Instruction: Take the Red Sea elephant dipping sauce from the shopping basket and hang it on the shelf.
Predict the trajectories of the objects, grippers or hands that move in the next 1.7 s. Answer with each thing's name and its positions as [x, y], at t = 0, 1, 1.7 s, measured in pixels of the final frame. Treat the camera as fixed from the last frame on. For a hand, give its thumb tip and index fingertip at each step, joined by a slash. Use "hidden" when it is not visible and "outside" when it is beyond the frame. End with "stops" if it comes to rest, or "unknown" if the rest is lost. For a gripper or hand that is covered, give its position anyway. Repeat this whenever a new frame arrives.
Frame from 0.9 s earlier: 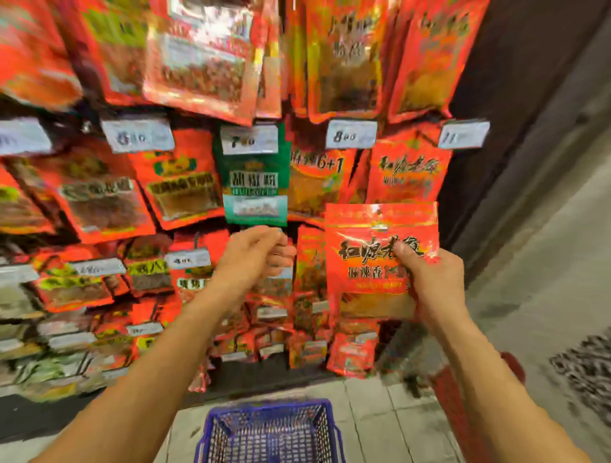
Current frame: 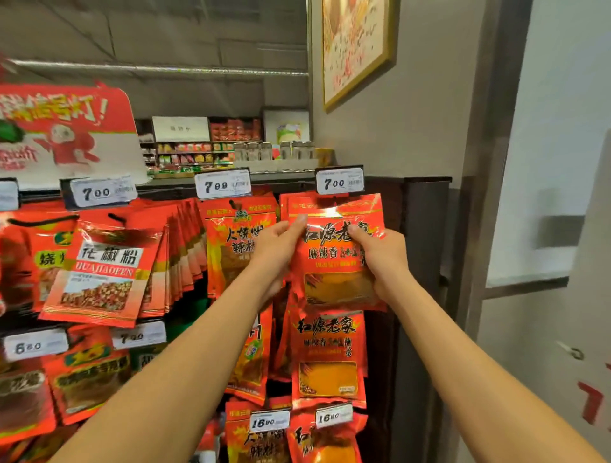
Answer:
red dipping sauce seasoning packet: [338, 254] [333, 251] [321, 248]
left hand: [307, 217]/[309, 226] [311, 199]/[305, 212] [295, 200]/[287, 208]
right hand: [347, 228]/[348, 232] [350, 196]/[351, 216] [335, 196]/[334, 211]

